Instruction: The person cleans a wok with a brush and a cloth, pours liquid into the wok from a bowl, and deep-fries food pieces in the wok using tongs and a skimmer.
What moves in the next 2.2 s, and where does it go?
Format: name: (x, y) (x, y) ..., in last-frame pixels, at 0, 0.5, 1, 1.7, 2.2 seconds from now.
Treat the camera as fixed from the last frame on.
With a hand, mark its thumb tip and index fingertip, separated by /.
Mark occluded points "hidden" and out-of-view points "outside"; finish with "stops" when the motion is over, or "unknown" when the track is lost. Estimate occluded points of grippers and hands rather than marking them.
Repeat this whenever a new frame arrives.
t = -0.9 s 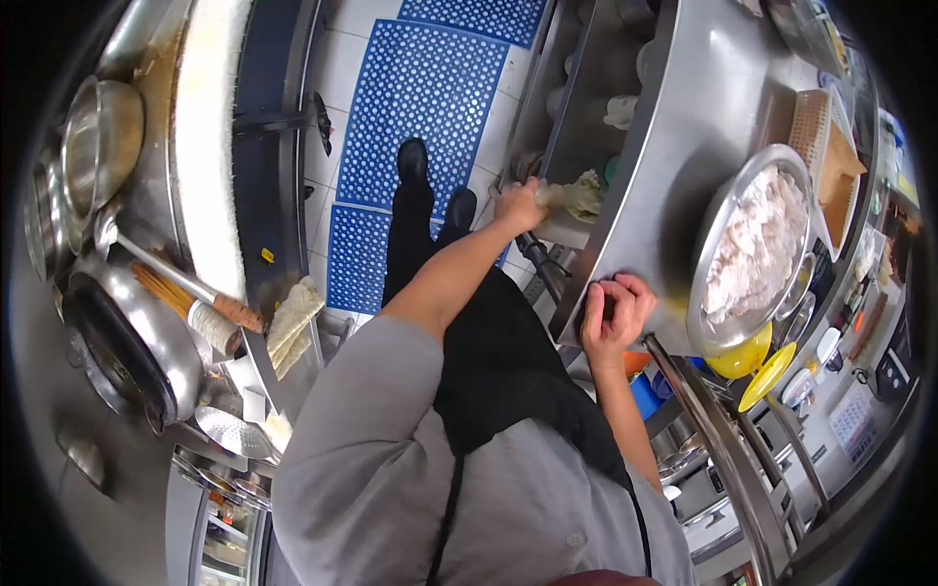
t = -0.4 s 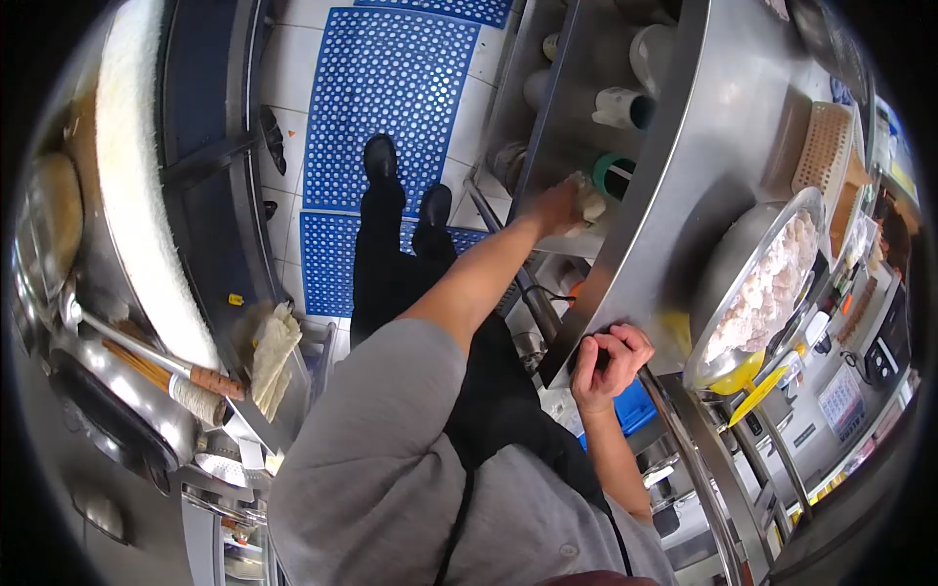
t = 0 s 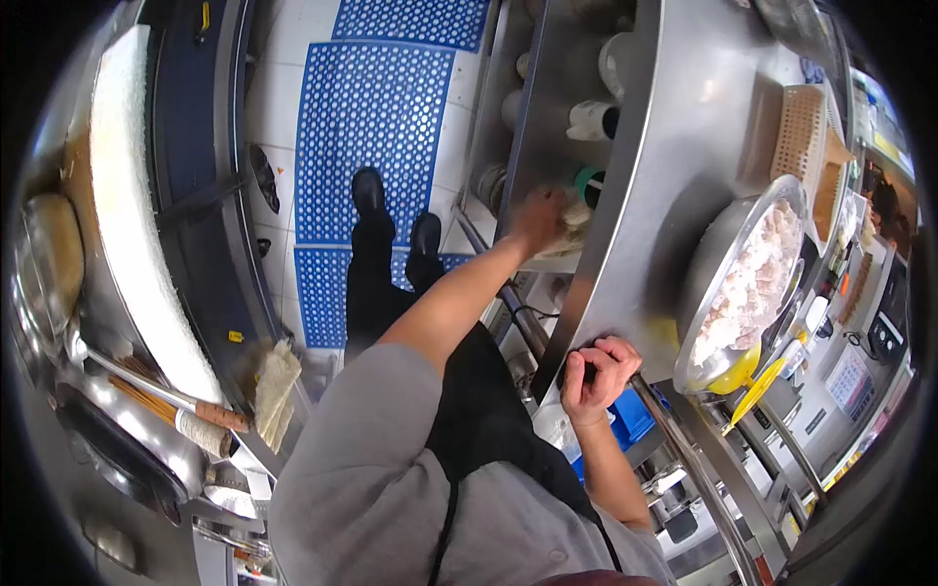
crumpled yellowish cloth: (569, 223) (541, 210) (541, 210) hidden hidden
left hand: (562, 227)/(559, 198) (429, 254)/(426, 240) (312, 369)/(312, 366) (296, 398)/(299, 394) (309, 375)/(311, 371)
right hand: (574, 352)/(585, 352) (583, 368)/(588, 365) (585, 379)/(587, 378) (59, 388)/(51, 362) unknown

